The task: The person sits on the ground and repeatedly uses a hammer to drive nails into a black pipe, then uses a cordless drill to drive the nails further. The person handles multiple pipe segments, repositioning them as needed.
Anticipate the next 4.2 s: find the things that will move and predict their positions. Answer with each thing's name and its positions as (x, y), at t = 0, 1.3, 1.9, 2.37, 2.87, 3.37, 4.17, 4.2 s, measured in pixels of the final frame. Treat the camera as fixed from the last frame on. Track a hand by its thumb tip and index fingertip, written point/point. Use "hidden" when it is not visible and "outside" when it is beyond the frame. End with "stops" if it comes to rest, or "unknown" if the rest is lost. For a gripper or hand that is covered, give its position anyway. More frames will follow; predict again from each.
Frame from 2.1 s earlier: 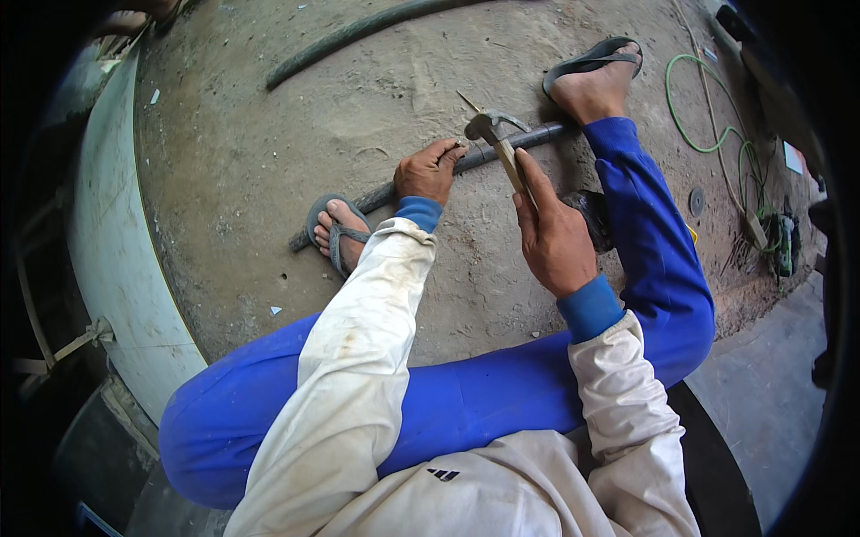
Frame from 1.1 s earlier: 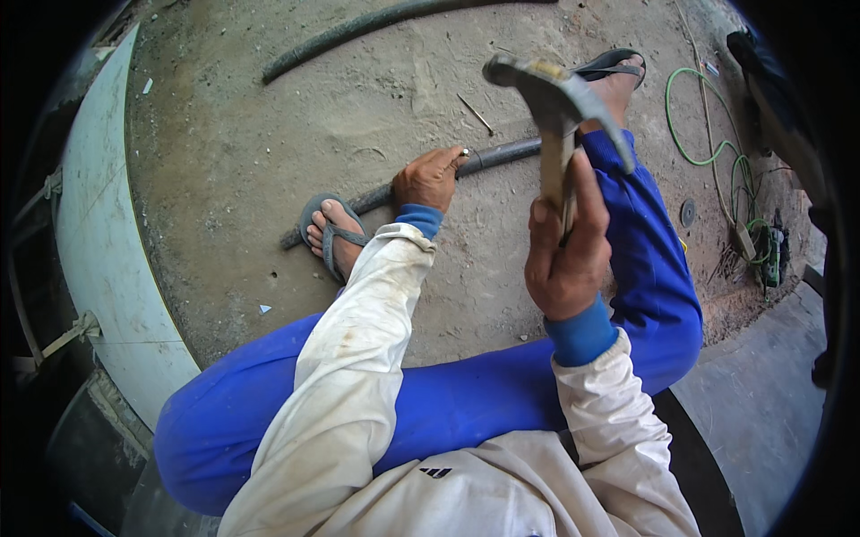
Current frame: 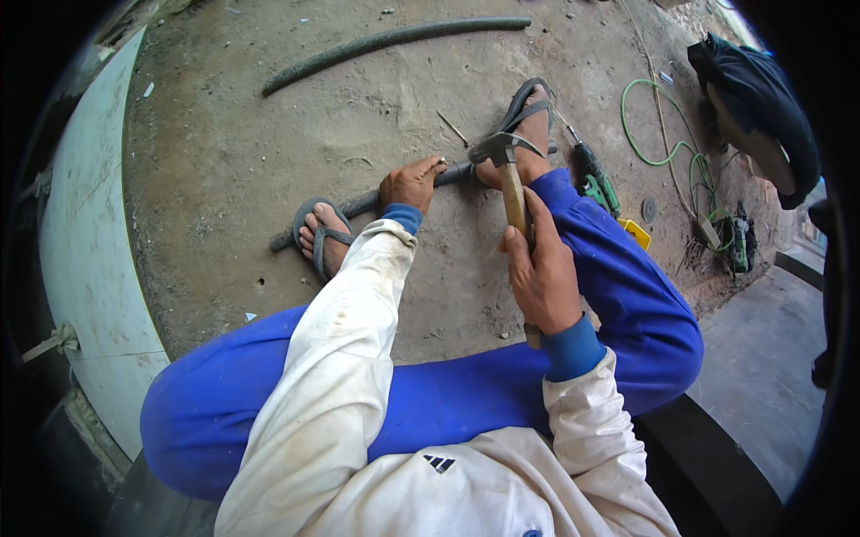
claw hammer with wooden handle: (512, 192) (462, 179) (500, 151) (473, 178) (475, 162) (502, 140) (483, 181) (482, 181)
right hand: (512, 232)/(527, 193) (476, 219)/(471, 172) (488, 193)/(488, 138) (487, 205)/(478, 151) (491, 195)/(480, 142) (507, 192)/(510, 137) (494, 217)/(501, 170) (492, 217)/(497, 170)

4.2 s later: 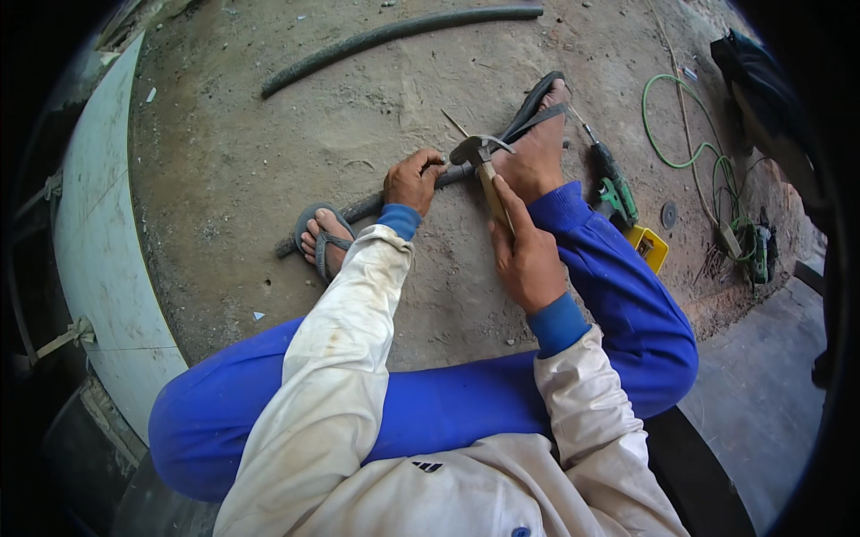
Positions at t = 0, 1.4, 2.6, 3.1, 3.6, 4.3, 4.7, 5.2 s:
claw hammer with wooden handle: (490, 183) (497, 173) hidden hidden (534, 307) stops
black pipe with wire bands: (421, 187) (425, 184) (430, 174) (436, 174) (434, 179) (424, 179) (426, 182) (431, 182)
green cordless drill: (611, 188) (611, 188) (611, 188) (611, 188) (609, 196) (670, 260) (647, 248) (611, 238)
metal nail: (445, 165) (451, 168) hidden hidden hidden (546, 242) stops
left hand: (442, 166)/(436, 158) (453, 170)/(444, 168) (409, 162)/(414, 138) (412, 193)/(443, 175) (412, 199)/(438, 179) (419, 201)/(446, 172) (412, 205)/(440, 172) (402, 201)/(435, 176)
right hand: (495, 228)/(501, 177) (492, 214)/(498, 166) (678, 383)/(697, 358) (577, 305)/(584, 294) (600, 194)/(590, 200) (662, 254)/(644, 247) (642, 255)/(627, 243) (613, 253)/(601, 246)

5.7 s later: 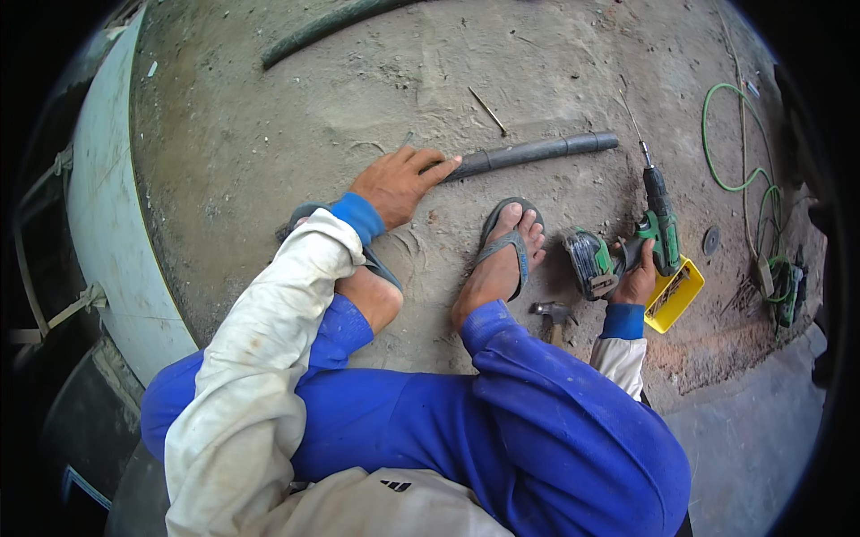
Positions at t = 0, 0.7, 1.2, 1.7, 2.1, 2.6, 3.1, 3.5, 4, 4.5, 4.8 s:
black pipe with wire bands: (454, 169) (450, 168) (445, 166) (441, 163) (444, 177) (446, 176) (459, 146) stops
green cordless drill: (649, 231) (668, 293) (625, 335) (599, 310) (610, 305) (616, 305) (612, 295) (594, 289) (578, 289) (557, 287) (553, 283)
left hand: (417, 186)/(459, 160) (450, 182)/(448, 157) (453, 173)/(453, 150) (459, 171)/(452, 148) (460, 187)/(458, 161) (453, 189)/(455, 163) (461, 159)/(455, 137) (463, 153)/(453, 133) (465, 154)/(456, 136) (461, 161)/(454, 134) (460, 161)/(453, 135)
right hand: (652, 240)/(638, 234) (661, 299)/(660, 250) (610, 324)/(620, 283) (585, 323)/(596, 285) (597, 336)/(607, 295) (599, 335)/(606, 296) (584, 318)/(594, 292) (570, 312)/(582, 292) (567, 304)/(581, 261) (563, 297)/(568, 250) (557, 291)/(563, 243)

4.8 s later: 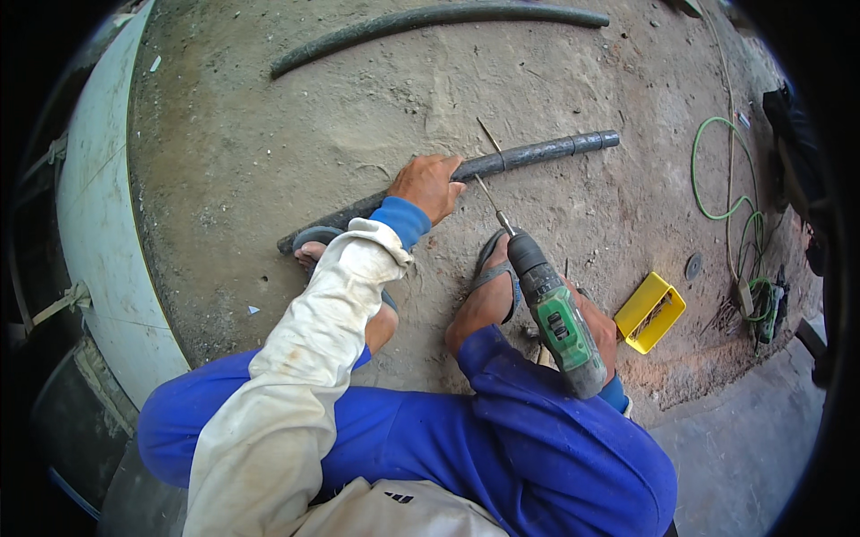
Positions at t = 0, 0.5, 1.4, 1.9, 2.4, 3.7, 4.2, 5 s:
black pipe with wire bands: (456, 172) (456, 173) (459, 150) (551, 175) (596, 253) (610, 265) (518, 133) (541, 270)
green cordless drill: (560, 321) (559, 314) (563, 316) (573, 282) (584, 248) (570, 254) (583, 306) (700, 309)
left hand: (460, 188)/(454, 161) (462, 188)/(456, 160) (447, 171)/(451, 138) (531, 189)/(549, 168) (594, 285)/(622, 269) (579, 271)/(630, 266) (492, 165)/(502, 113) (502, 350)/(494, 257)
right hand: (549, 317)/(557, 274) (550, 312)/(556, 269) (567, 304)/(567, 271) (576, 276)/(572, 262) (551, 258)/(561, 240) (557, 255)/(555, 242) (578, 305)/(587, 280) (700, 338)/(679, 283)

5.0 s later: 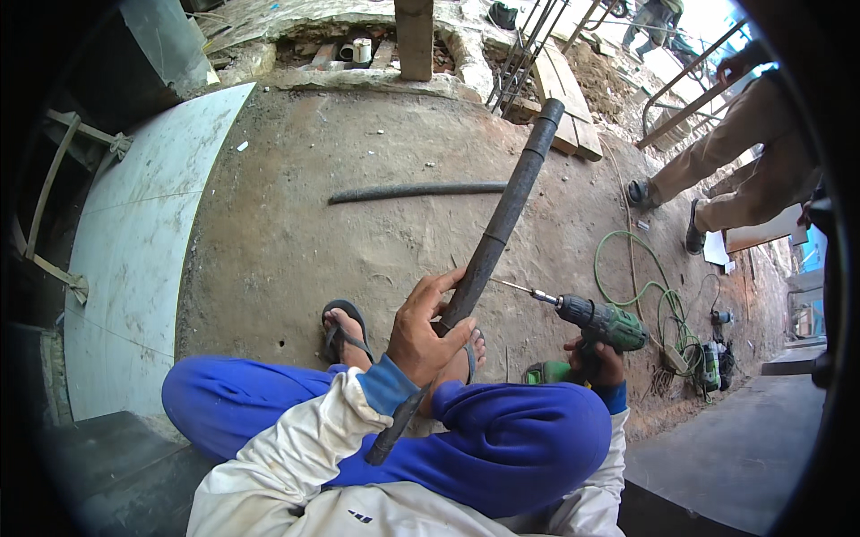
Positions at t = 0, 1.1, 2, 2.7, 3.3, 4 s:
black pipe with wire bands: (477, 275) (521, 333) (538, 330) (504, 301) (488, 276) (450, 291)
green cordless drill: (597, 333) (607, 385) (612, 387) (601, 369) (569, 332) (548, 325)
metal nail: (507, 364) (507, 364) (507, 364) (507, 364) (521, 375) (534, 385)
left hand: (465, 323)/(460, 270) (494, 386)/(498, 337) (505, 372)/(521, 321) (483, 347)/(487, 297) (461, 310)/(488, 273) (429, 304)/(455, 288)
right hand: (601, 346)/(579, 326) (596, 409)/(579, 402) (597, 415)/(584, 406) (594, 400)/(577, 393) (571, 338)/(563, 331) (545, 368)/(543, 372)

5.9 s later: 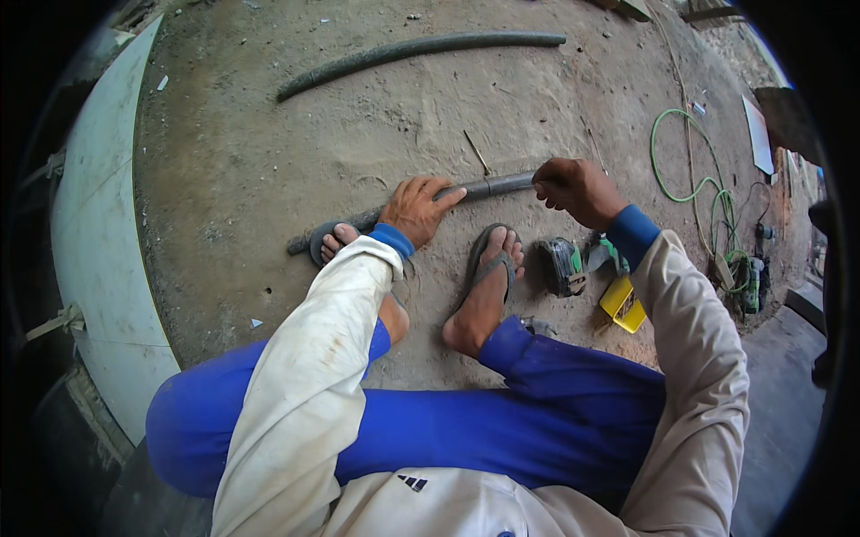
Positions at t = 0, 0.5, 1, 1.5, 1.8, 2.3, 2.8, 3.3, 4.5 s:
claw hammer with wooden handle: (540, 330) (540, 330) (540, 330) (755, 453) (665, 208) (498, 189) (494, 204) (501, 189) (496, 186)
metal nail: (533, 184) (455, 160) (461, 178) stops
left hand: (435, 207)/(460, 190) (463, 174)/(462, 164) (459, 178)/(455, 175) (466, 174)/(460, 168) (464, 175)/(456, 168) (463, 177)/(458, 169) (462, 179)/(457, 171) (459, 181)/(456, 173) (467, 180)/(458, 177)
right hand: (537, 186)/(536, 183) (520, 196)/(518, 192) (524, 361)/(533, 353) (753, 413)/(770, 381) (658, 286)/(666, 242) (517, 249)/(512, 199) (520, 249)/(509, 201) (523, 251)/(516, 199) (523, 242)/(515, 198)

